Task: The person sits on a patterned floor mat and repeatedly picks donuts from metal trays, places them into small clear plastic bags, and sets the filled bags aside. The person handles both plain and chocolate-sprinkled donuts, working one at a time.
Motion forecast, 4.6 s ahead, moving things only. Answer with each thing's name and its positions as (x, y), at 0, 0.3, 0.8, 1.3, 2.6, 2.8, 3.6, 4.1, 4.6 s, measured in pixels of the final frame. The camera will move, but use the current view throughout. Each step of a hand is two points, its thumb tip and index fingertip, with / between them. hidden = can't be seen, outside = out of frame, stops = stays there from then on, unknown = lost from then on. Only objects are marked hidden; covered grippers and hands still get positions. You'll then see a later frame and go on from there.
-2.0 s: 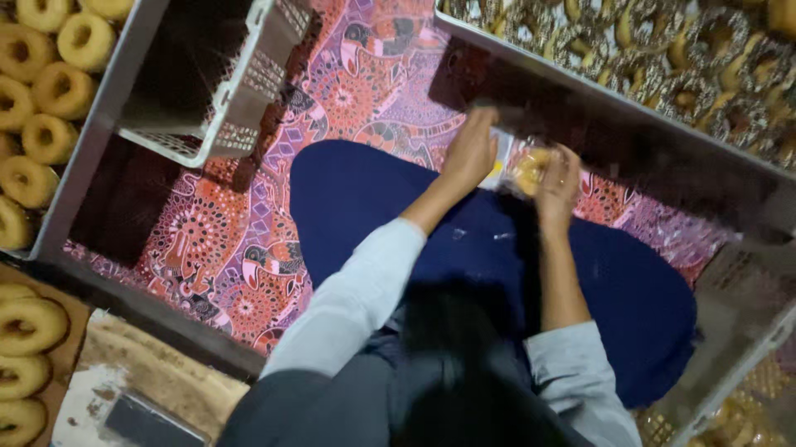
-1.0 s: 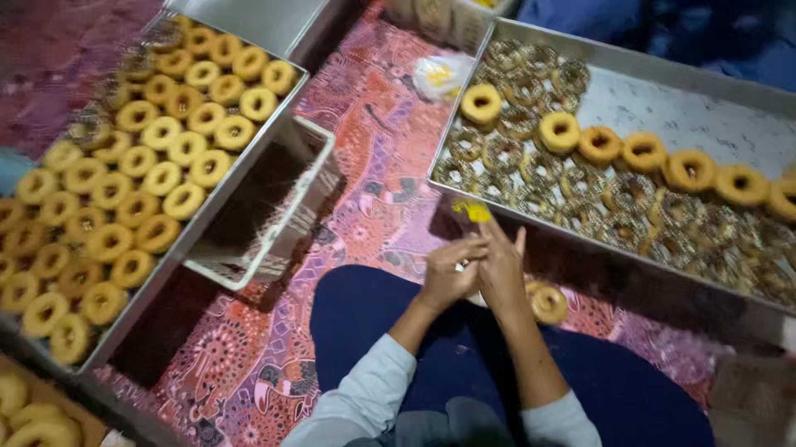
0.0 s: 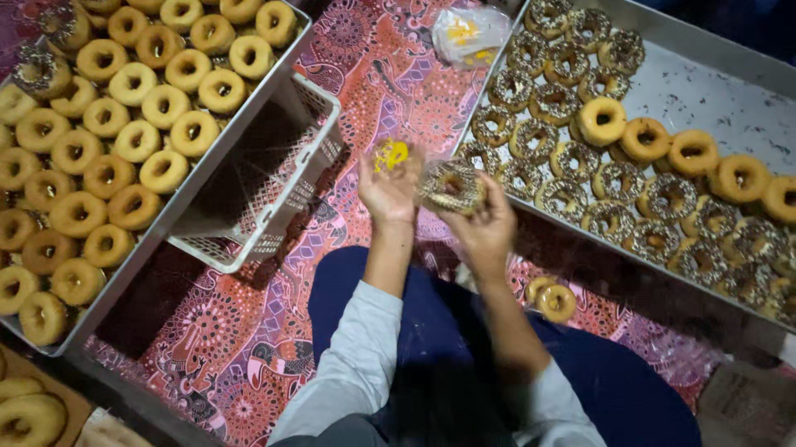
chocolate-sprinkled donut: (450, 186) (414, 195) (385, 236) hidden (375, 262) (382, 284) (378, 236) (539, 279) (579, 278)
clear bag with yellow logo: (396, 159) (417, 175) (404, 199) hidden (393, 230) (399, 247) (377, 211) (506, 265) (549, 270)
left hand: (358, 157)/(385, 147) (407, 167)/(438, 158) (443, 269)/(430, 226) (380, 212)/(389, 208) (368, 203)/(380, 203) (391, 223)/(392, 222) (345, 223)/(342, 235) (489, 270)/(483, 270) (536, 281)/(529, 271)
right hand: (442, 208)/(471, 169) (420, 218)/(441, 184) (424, 201)/(425, 161) (394, 208)/(390, 188) (399, 194)/(381, 186) (392, 204)/(381, 199) (413, 216)/(415, 219) (520, 262)/(520, 255) (555, 274)/(571, 264)

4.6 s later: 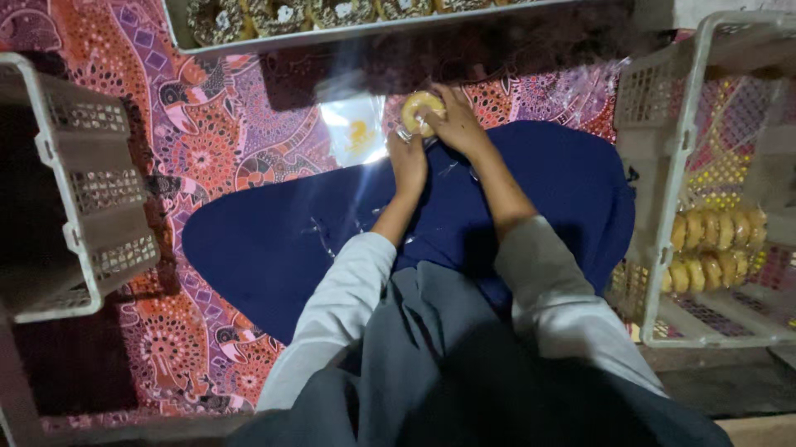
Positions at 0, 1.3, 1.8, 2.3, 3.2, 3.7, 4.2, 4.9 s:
chocolate-sprinkled donut: outside outside outside outside outside outside (139, 345) (194, 276)
clear bag with yellow logo: hidden (320, 138) (277, 203) (227, 142) (164, 124) (111, 170) (198, 274) (226, 228)
left hand: (417, 134)/(408, 128) (349, 138)/(346, 128) (298, 163)/(281, 149) (226, 124)/(208, 112) (135, 134)/(147, 96) (212, 184)/(156, 162) (187, 219)/(195, 208) (193, 238)/(182, 227)
right hand: (427, 114)/(440, 92) (493, 111)/(500, 77) (315, 189)/(302, 171) (272, 145)/(273, 142) (205, 160)/(177, 101) (226, 148)/(203, 111) (210, 238)/(197, 227) (283, 211)/(260, 176)

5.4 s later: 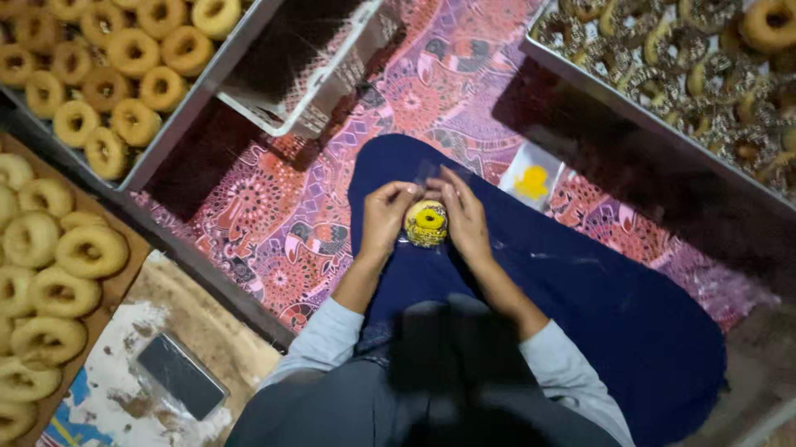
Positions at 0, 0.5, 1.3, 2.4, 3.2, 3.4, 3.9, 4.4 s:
chocolate-sprinkled donut: (427, 223) (421, 203) (499, 182) (607, 223) stops
clear bag with yellow logo: (427, 217) (422, 197) (500, 182) (607, 223) stops
chocolate-sprinkled donut: (771, 25) (771, 25) (771, 25) (771, 25) outside (677, 90) (583, 80) (452, 201)
clear bag with yellow logo: hidden hidden hidden (591, 171) (590, 28) (588, 21) (635, 54) (472, 192)
left hand: (410, 184)/(417, 185) (403, 179)/(409, 185) (487, 173)/(484, 172) (588, 125)/(601, 109) (506, 21)/(531, 29) (505, 19)/(533, 23) (570, 107)/(567, 76) (430, 174)/(437, 168)
right hand: (447, 182)/(442, 166) (439, 186)/(433, 184) (509, 183)/(521, 173) (591, 140)/(599, 120) (743, 23)/outside (675, 93)/(708, 56) (564, 119)/(608, 79) (469, 182)/(469, 173)

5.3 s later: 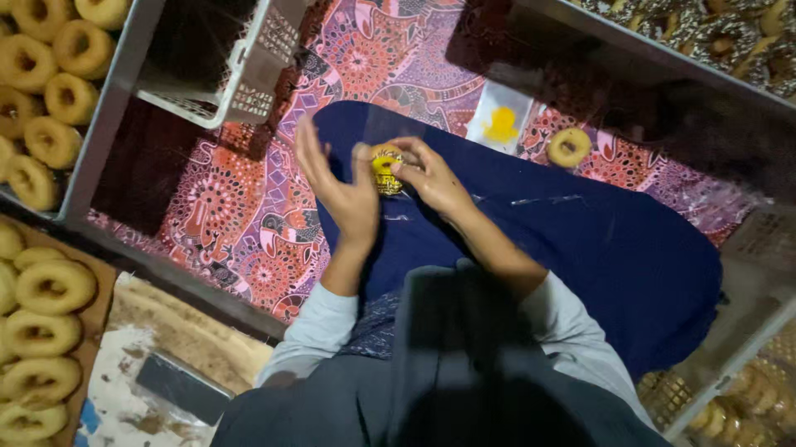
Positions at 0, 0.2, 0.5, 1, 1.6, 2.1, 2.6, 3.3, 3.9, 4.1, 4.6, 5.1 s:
chocolate-sprinkled donut: (386, 171) (379, 180) (373, 132) (584, 126) stops
clear bag with yellow logo: (386, 164) (379, 171) (371, 135) (583, 127) (588, 130) stops
chocolate-sprinkled donut: hidden hidden hidden hidden hidden hidden hidden outside (427, 9) (412, 72) (362, 164) (466, 76)
clear bag with yellow logo: hidden hidden hidden (520, 106) (531, 86) (572, 16) outside outside (425, 16) (412, 74) (372, 153) (471, 75)
left hand: (358, 149)/(341, 133) (349, 140)/(361, 137) (344, 152)/(344, 164) (515, 93)/(517, 70) (522, 65)/(525, 24) (553, 46)/outside outside outside (414, 44)/(396, 8) (387, 80)/(389, 62) (346, 125)/(357, 123) (382, 97)/(381, 88)
right hand: (395, 170)/(391, 149) (400, 148)/(387, 145) (406, 142)/(409, 145) (598, 123)/(604, 115) (554, 72)/(556, 64) (552, 78)/(585, 30) outside outside (460, 28)/(457, 1) (427, 73)/(424, 51) (375, 156)/(379, 152) (483, 70)/(485, 58)

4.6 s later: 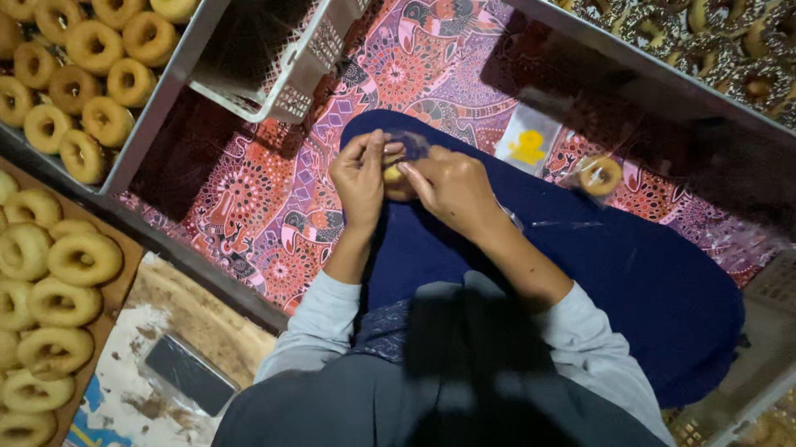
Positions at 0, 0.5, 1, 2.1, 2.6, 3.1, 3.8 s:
chocolate-sprinkled donut: (398, 178) (497, 107) (508, 106) (419, 175) (397, 184) (401, 178) (406, 151)
clear bag with yellow logo: (400, 168) (501, 104) (509, 103) (420, 169) (398, 177) (399, 169) (406, 151)
left hand: (378, 138)/(388, 137) (414, 115)/(414, 107) (482, 109)/(481, 94) (415, 129)/(411, 116) (377, 144)/(382, 135) (378, 152)/(384, 136) (375, 167)/(379, 172)
right hand: (405, 170)/(409, 167) (514, 101)/(517, 89) (499, 110)/(526, 91) (420, 171)/(419, 149) (402, 158)/(399, 140) (437, 154)/(440, 123) (440, 157)/(440, 156)

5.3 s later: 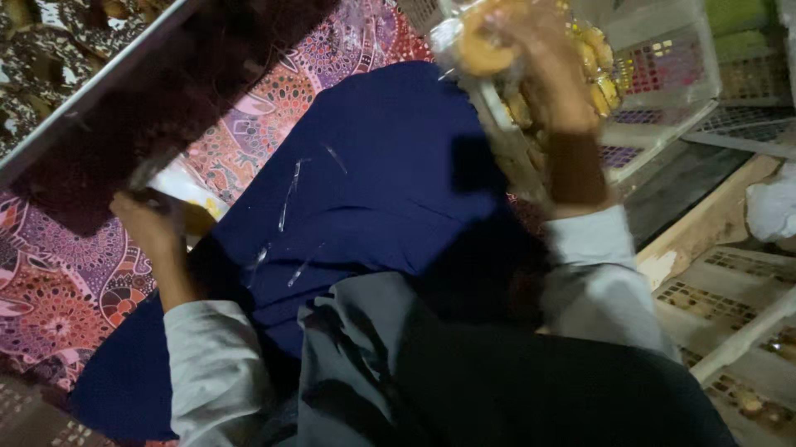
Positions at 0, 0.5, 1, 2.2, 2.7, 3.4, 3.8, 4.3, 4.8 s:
clear bag with yellow logo: (180, 199) (185, 196) (175, 198) (161, 196) (158, 202) (183, 155) (112, 221) (36, 210) outside
left hand: (174, 193)/(125, 180) (170, 200)/(155, 191) (161, 200)/(154, 201) (145, 195)/(133, 191) (148, 207)/(135, 204) (213, 179)/(205, 152) (68, 210)/(17, 194) outside outside
right hand: (502, 53)/(503, 22) (531, 31)/outside (486, 51)/(496, 8) unknown

